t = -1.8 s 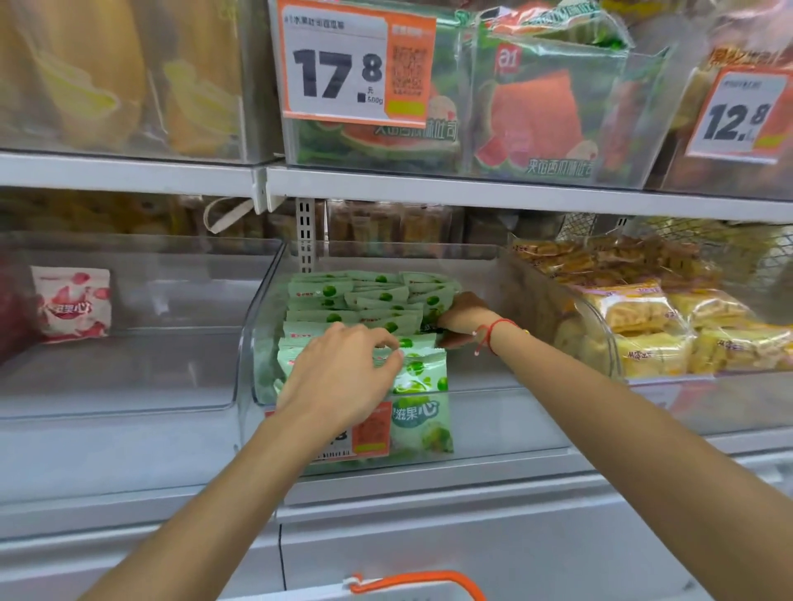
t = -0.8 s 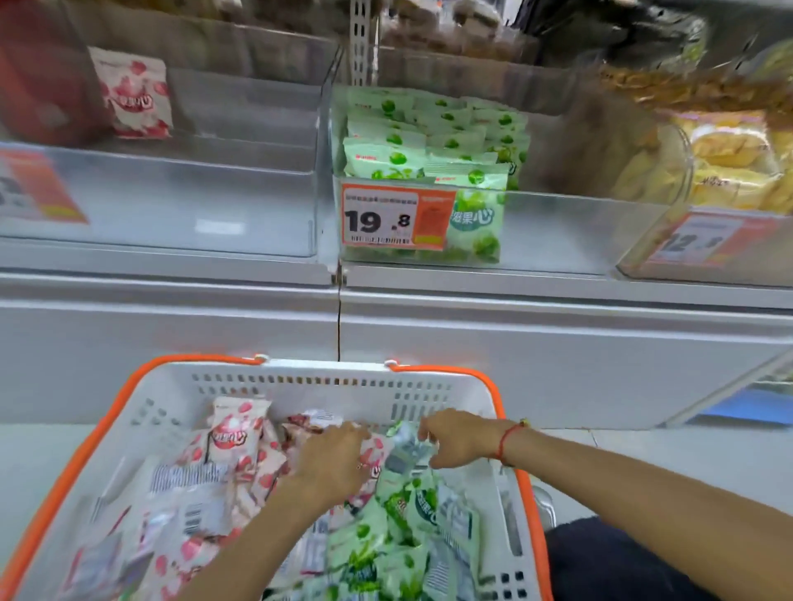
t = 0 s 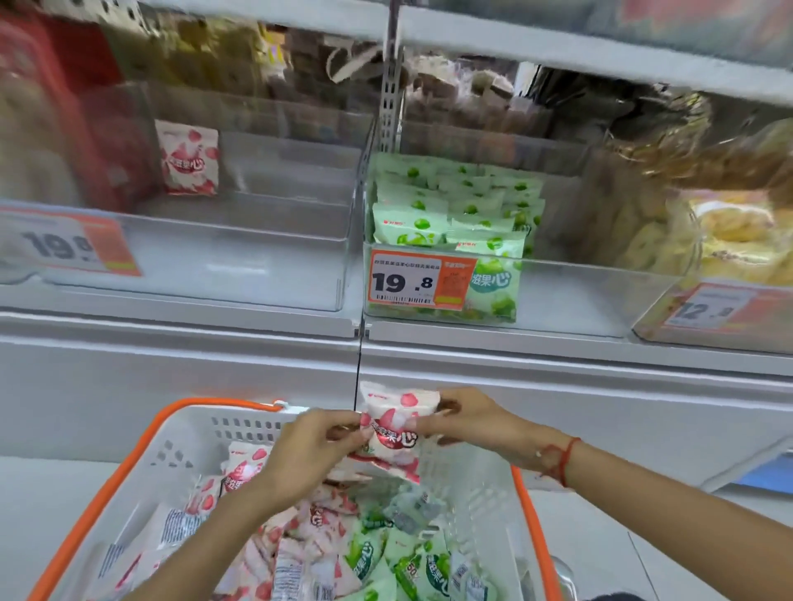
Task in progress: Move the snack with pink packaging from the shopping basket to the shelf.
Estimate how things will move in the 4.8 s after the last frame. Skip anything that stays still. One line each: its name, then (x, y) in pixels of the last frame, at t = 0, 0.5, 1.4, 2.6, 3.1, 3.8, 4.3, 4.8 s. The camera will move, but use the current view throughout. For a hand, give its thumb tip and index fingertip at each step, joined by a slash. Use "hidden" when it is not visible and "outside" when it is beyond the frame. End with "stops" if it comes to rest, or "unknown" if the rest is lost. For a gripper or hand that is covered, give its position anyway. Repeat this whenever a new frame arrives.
pink and white snack packet: (396, 430) (280, 191) (177, 161) (170, 160) (170, 160) (170, 160) (170, 160) hidden
pink and white snack packet: (245, 466) (245, 466) (245, 466) (245, 466) (244, 470) (176, 319) (182, 154) (188, 170)
left hand: (374, 430)/(379, 436) (246, 193)/(254, 196) (77, 198)/(45, 231) (88, 203)/(78, 194) (206, 474)/(216, 458) (141, 342)/(149, 333) (56, 162)/(30, 104) (33, 173)/(48, 188)
right hand: (403, 427)/(405, 416) (298, 191)/(293, 170) (181, 158)/(181, 103) (90, 199)/(87, 193) (247, 461)/(271, 443) (158, 310)/(174, 291) (167, 138)/(173, 136) (170, 157)/(199, 159)

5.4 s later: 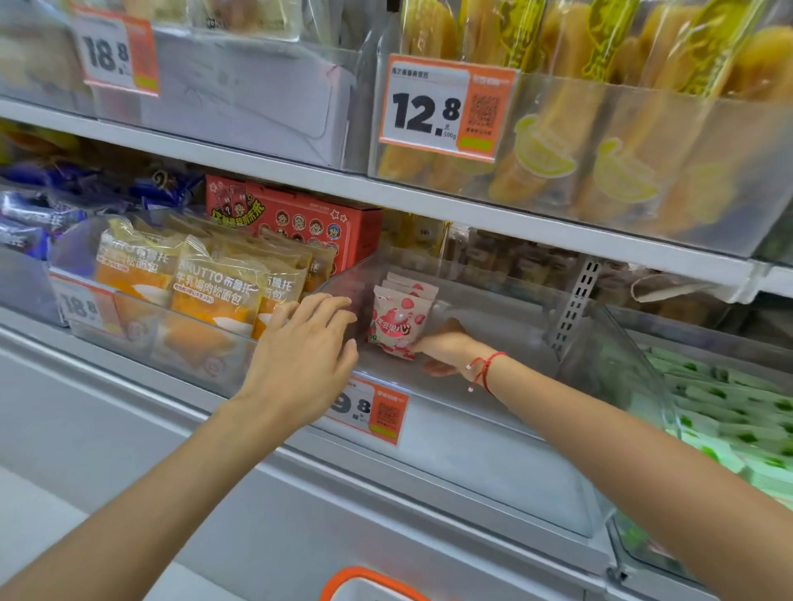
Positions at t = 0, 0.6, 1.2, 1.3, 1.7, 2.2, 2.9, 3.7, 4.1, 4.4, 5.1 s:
pink and white snack packet: outside outside outside outside outside (460, 375) (389, 325) stops
left hand: (349, 338)/(343, 331) (392, 495)/(383, 503) outside outside outside (430, 392)/(429, 382) (348, 392)/(356, 369) (399, 414)/(391, 401) outside outside outside
right hand: (399, 340)/(410, 336) (422, 598)/(411, 573) outside outside outside (461, 381)/(464, 380) (393, 339)/(397, 349) (422, 344)/(429, 335) outside outside outside/(450, 594)

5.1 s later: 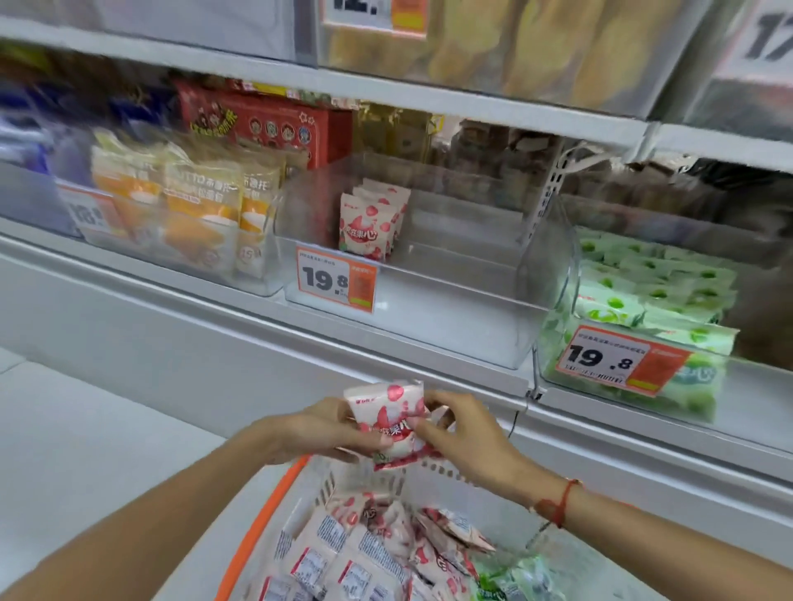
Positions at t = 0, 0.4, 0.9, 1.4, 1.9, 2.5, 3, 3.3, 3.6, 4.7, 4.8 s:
pink and white snack packet: (390, 424) (407, 237) (362, 216) (359, 220) (356, 226) (361, 225) (361, 225) (361, 225) (361, 225) (361, 225) hidden
pink and white snack packet: hidden hidden hidden hidden hidden hidden outside (440, 563) (424, 448) (389, 178) (370, 212)
left hand: (395, 449)/(394, 439) (347, 214)/(361, 224) (294, 225)/(281, 164) (299, 221)/(280, 164) (312, 205)/(280, 163) (372, 399)/(375, 404) (378, 594)/(385, 540) (412, 525)/(406, 542) (422, 445)/(438, 474) (353, 177)/(323, 176) (320, 215)/(300, 173)
right hand: (406, 416)/(404, 406) (405, 252)/(411, 231) (355, 224)/(364, 224) (360, 227)/(365, 232) (370, 229)/(377, 233) (401, 447)/(401, 438) outside/(409, 551) (438, 543)/(429, 501) (434, 462)/(418, 410) (393, 191)/(404, 186) (378, 208)/(385, 187)

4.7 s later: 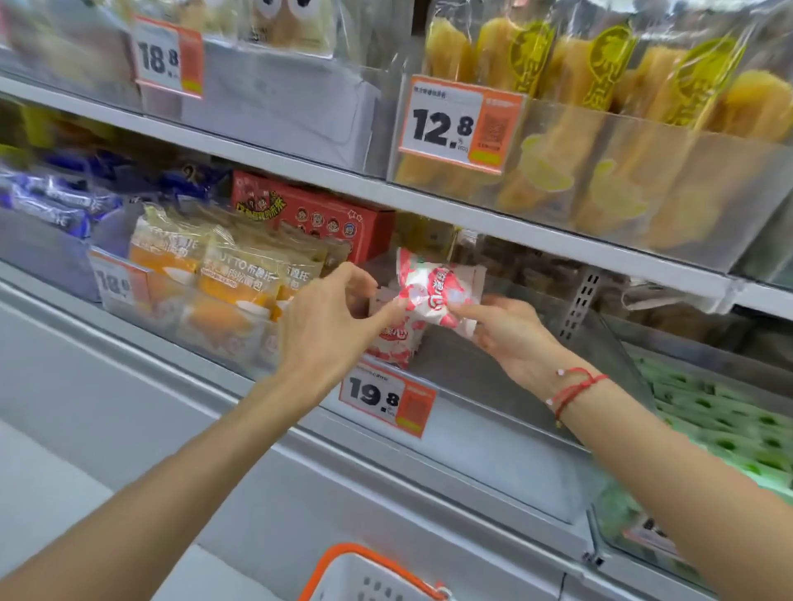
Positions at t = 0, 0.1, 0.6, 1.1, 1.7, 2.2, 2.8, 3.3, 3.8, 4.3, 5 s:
pink and white snack packet: (439, 292) (408, 317) (382, 338) (385, 332) (384, 327) (384, 327) (384, 327) (384, 327) hidden hidden hidden
pink and white snack packet: outside outside outside outside outside outside (479, 556) (417, 323) (375, 335) (389, 341) (389, 341)
left hand: (411, 296)/(377, 289) (364, 322)/(348, 278) (350, 324)/(329, 263) (352, 322)/(338, 272) outside/(374, 590) outside (437, 512)/(448, 496) (347, 369)/(338, 352) (343, 376)/(340, 346) (367, 385)/(369, 357) outside
right hand: (442, 307)/(450, 299) (420, 318)/(427, 295) (398, 319)/(376, 301) (402, 328)/(402, 287) outside outside (466, 533)/(456, 529) (419, 329)/(429, 323) (371, 352)/(389, 350) (420, 322)/(436, 308) outside

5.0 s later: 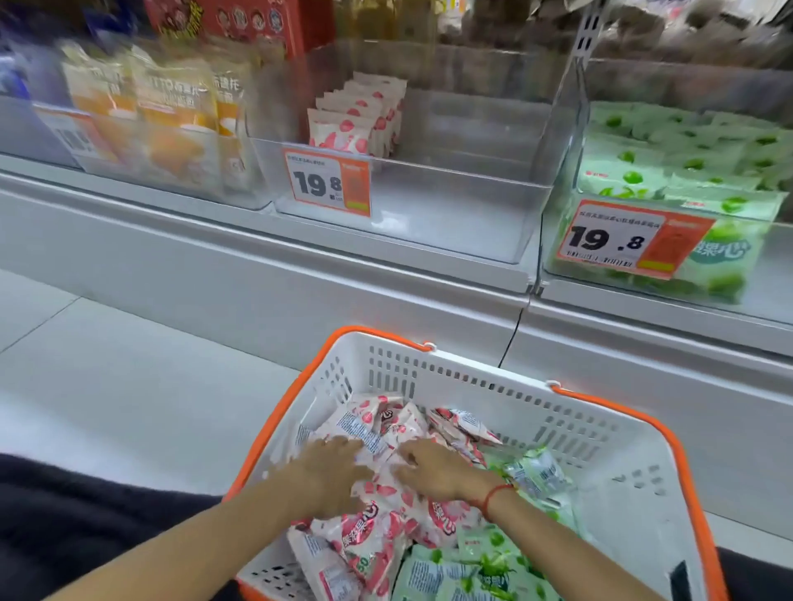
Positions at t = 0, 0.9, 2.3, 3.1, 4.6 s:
pink and white snack packet: (368, 518) (395, 277) (334, 145) (329, 137) hidden
pink and white snack packet: hidden hidden hidden (388, 500) (326, 115)
left hand: (367, 497)/(375, 460) (363, 261)/(370, 252) (280, 178)/(287, 135) (365, 494)/(375, 469) (265, 157)/(273, 117)
right hand: (388, 467)/(395, 471) (405, 286)/(407, 272) (336, 120)/(344, 101) (393, 509)/(409, 500) (331, 128)/(346, 130)

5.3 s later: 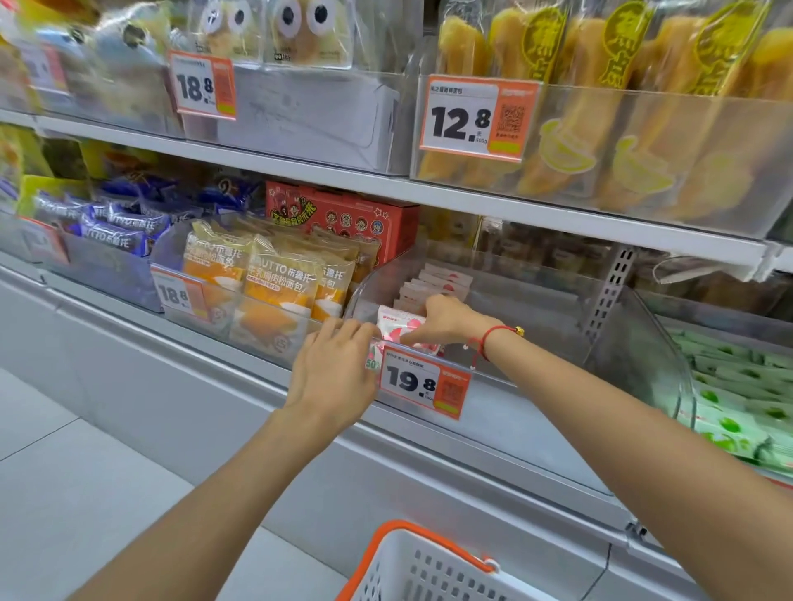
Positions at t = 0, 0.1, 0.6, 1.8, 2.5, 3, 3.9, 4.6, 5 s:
pink and white snack packet: (399, 332) (400, 332) (397, 325) (424, 345) (424, 345) hidden hidden hidden hidden
pink and white snack packet: hidden hidden hidden outside outside (483, 347) (386, 343) (394, 329) (394, 329)
left hand: (375, 358)/(382, 317) (376, 359)/(381, 317) (374, 361)/(379, 321) outside outside (418, 383)/(419, 337) (378, 376)/(374, 314) outside/(441, 592) outside
right hand: (397, 341)/(422, 337) (397, 341)/(421, 336) (394, 339)/(414, 318) outside outside (501, 349)/(504, 348) (396, 330)/(392, 321) outside outside

